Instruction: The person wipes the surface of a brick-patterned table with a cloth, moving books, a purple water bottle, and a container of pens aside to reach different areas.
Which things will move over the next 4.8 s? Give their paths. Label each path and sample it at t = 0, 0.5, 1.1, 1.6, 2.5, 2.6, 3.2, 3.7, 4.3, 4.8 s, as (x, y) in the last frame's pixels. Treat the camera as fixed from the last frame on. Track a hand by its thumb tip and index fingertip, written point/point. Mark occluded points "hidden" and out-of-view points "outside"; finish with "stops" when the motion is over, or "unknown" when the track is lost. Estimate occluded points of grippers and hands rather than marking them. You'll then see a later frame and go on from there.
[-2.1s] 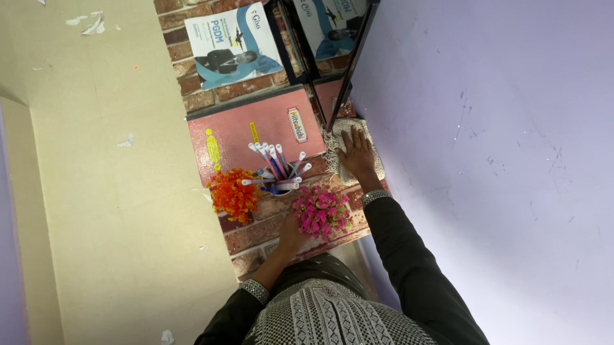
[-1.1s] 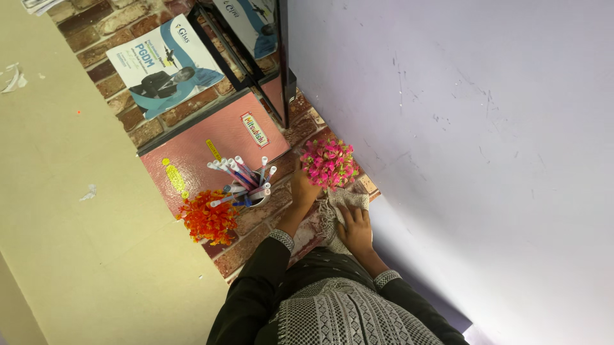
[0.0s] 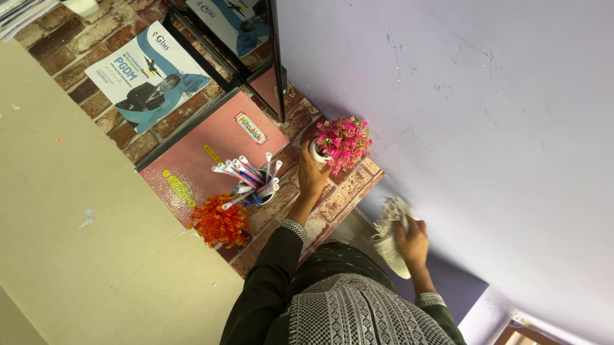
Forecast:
off-white cleaning cloth: (393, 240) (460, 326) (478, 322) hidden hidden hidden hidden hidden hidden hidden
pink flowers in white pot: (340, 143) (343, 141) (343, 137) (334, 130) (328, 130) (327, 132) (329, 130) (337, 134) stops
left hand: (333, 165)/(306, 140) (330, 172)/(309, 147) (322, 189)/(309, 163) (316, 200)/(307, 183) (315, 201)/(307, 185) (315, 201)/(306, 185) (340, 133)/(319, 108) (333, 134)/(327, 121) (332, 137)/(329, 123) (333, 139)/(330, 123)
right hand: (398, 223)/(407, 214) (463, 320)/(482, 318) (354, 175)/(378, 153) (343, 130)/(353, 123) (346, 138)/(349, 128) (346, 139)/(348, 131) (346, 140)/(341, 124) (337, 157)/(345, 127) (333, 153)/(332, 144) (336, 150)/(337, 145)

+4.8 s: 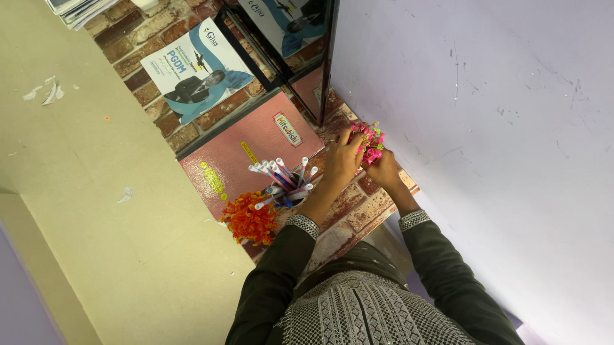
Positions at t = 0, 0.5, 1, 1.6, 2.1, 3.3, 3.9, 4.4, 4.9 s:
pink flowers in white pot: (366, 143) (364, 145) (362, 138) (364, 140) (357, 142) (357, 144) (357, 148) (360, 148) (348, 147)
left hand: (361, 152)/(361, 136) (363, 151)/(351, 127) (367, 169)/(351, 145) (365, 167)/(357, 150) (365, 166)/(358, 152) (365, 166)/(357, 149) (366, 162)/(361, 147) (366, 162)/(360, 149) (362, 166)/(357, 156)
right hand: (363, 162)/(364, 157) (364, 160)/(362, 154) (371, 155)/(367, 152) (368, 154)/(367, 148) (368, 156)/(370, 145) (367, 159)/(366, 153) (368, 165)/(368, 161) (372, 160)/(396, 125) (350, 149)/(352, 132)

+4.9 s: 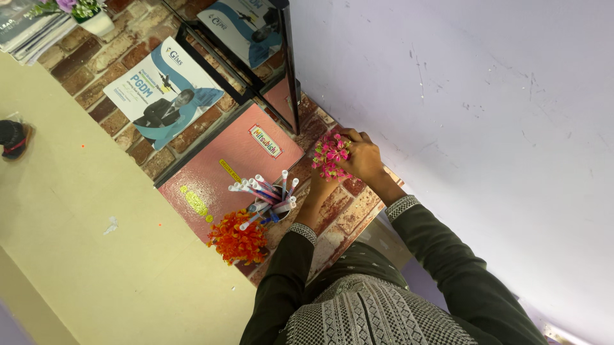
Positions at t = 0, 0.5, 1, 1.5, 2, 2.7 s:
pink flowers in white pot: (333, 155) (335, 162) (339, 160) (341, 169) (347, 169) (347, 169)
cup of pens: (268, 199) (268, 199) (268, 199) (268, 199) (268, 199) (303, 221)
left hand: (350, 172)/(343, 162) (346, 169)/(343, 160) (349, 176)/(344, 165) (338, 203)/(324, 183) (297, 273)/(290, 257) (256, 277)/(215, 260)
right hand: (335, 159)/(335, 141) (346, 167)/(342, 151) (347, 164)/(344, 141) (356, 178)/(369, 155) (321, 239)/(325, 216) (301, 255)/(296, 242)

